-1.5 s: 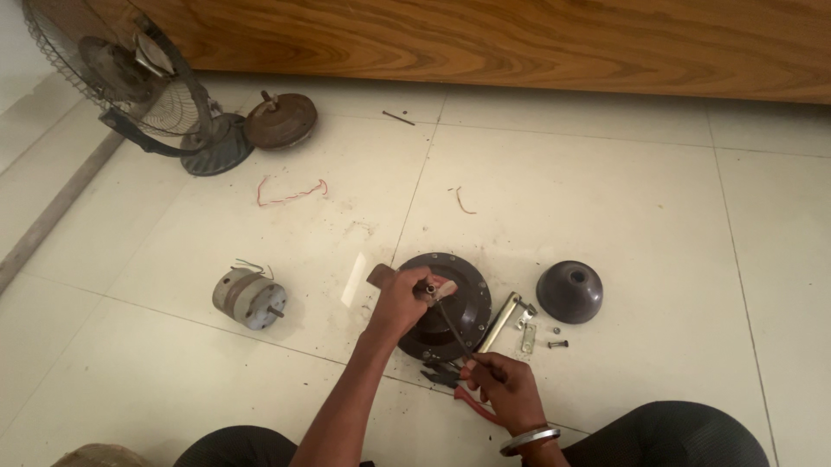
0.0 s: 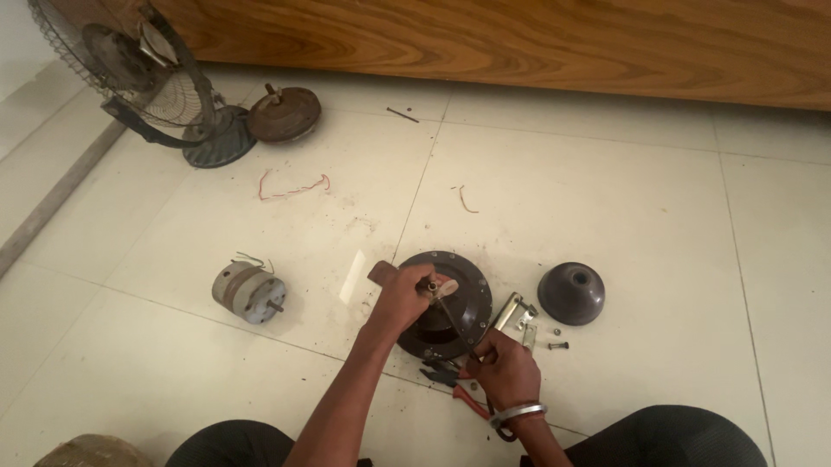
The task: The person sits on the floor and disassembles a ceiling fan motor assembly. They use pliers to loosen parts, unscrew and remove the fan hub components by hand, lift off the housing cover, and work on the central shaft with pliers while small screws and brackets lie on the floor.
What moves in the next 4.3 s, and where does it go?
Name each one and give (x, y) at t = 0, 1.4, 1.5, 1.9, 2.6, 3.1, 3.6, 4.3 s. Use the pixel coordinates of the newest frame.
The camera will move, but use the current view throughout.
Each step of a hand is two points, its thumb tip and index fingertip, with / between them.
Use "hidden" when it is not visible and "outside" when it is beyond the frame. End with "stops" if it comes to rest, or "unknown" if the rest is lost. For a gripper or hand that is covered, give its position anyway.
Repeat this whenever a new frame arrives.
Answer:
black electrical cable: (486, 384) (487, 358) (488, 360) (500, 402) (500, 396) (503, 403) (517, 408) (490, 341)
left hand: (428, 287)/(432, 281) (446, 285)/(449, 279) (446, 285)/(449, 279) (449, 283)/(451, 279) (450, 284)/(452, 277) (452, 287)/(455, 279) (455, 282)/(458, 277) (458, 282)/(461, 277)
right hand: (470, 365)/(482, 360) (475, 343)/(476, 342) (474, 341)/(477, 340) (470, 346)/(481, 342) (475, 330)/(466, 334) (466, 338)/(474, 336) (474, 332)/(477, 337) (478, 325)/(477, 330)

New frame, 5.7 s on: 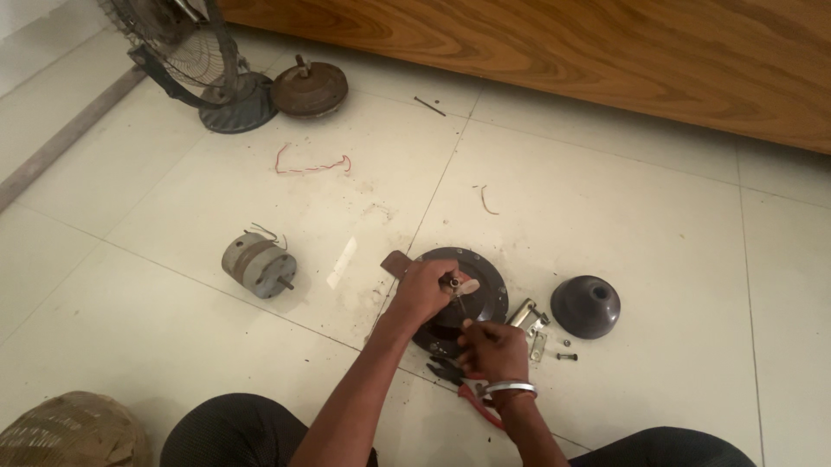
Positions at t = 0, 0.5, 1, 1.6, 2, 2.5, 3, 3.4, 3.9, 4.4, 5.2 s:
black electrical cable: (476, 342) (495, 401) (476, 353) (487, 377) (473, 338) (501, 406) (475, 385) (483, 380) (490, 389) (491, 389) (498, 417)
small beige piece of tape: (469, 287) (469, 287) (469, 287) (469, 287) (469, 287) (469, 287) (474, 287) (476, 286) (476, 289) (477, 289) (473, 358)
left hand: (451, 279)/(455, 278) (451, 283)/(455, 278) (453, 282)/(458, 277) (451, 285)/(460, 280) (449, 284)/(460, 278) (453, 282)/(457, 277) (457, 285)/(461, 278) (457, 283)/(462, 277) (463, 282)/(466, 278) (455, 288)/(465, 276) (464, 364)/(467, 359)
right hand: (466, 323)/(462, 340) (463, 325)/(468, 325) (462, 321)/(468, 323) (465, 318)/(464, 318) (459, 321)/(468, 318) (466, 320)/(468, 328) (466, 298)/(463, 306) (471, 297)/(469, 302) (473, 302)/(469, 305) (471, 303)/(469, 304) (479, 370)/(476, 373)

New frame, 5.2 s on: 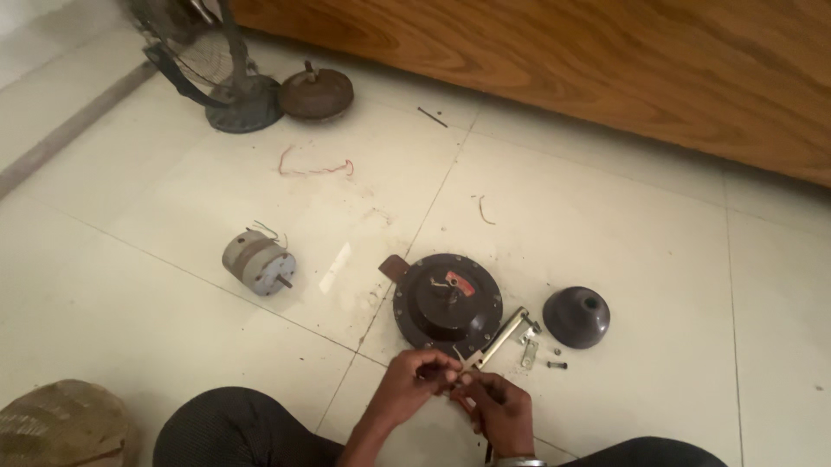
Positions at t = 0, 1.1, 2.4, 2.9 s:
black electrical cable: (486, 428) (501, 447) hidden hidden
small beige piece of tape: (464, 367) (503, 362) (485, 353) (485, 353)
left hand: (454, 373)/(457, 369) (452, 327)/(440, 299) (422, 297)/(434, 272) (412, 293)/(420, 279)
right hand: (468, 381)/(465, 383) (503, 363)/(506, 373) (445, 396)/(429, 425) (442, 393)/(432, 417)

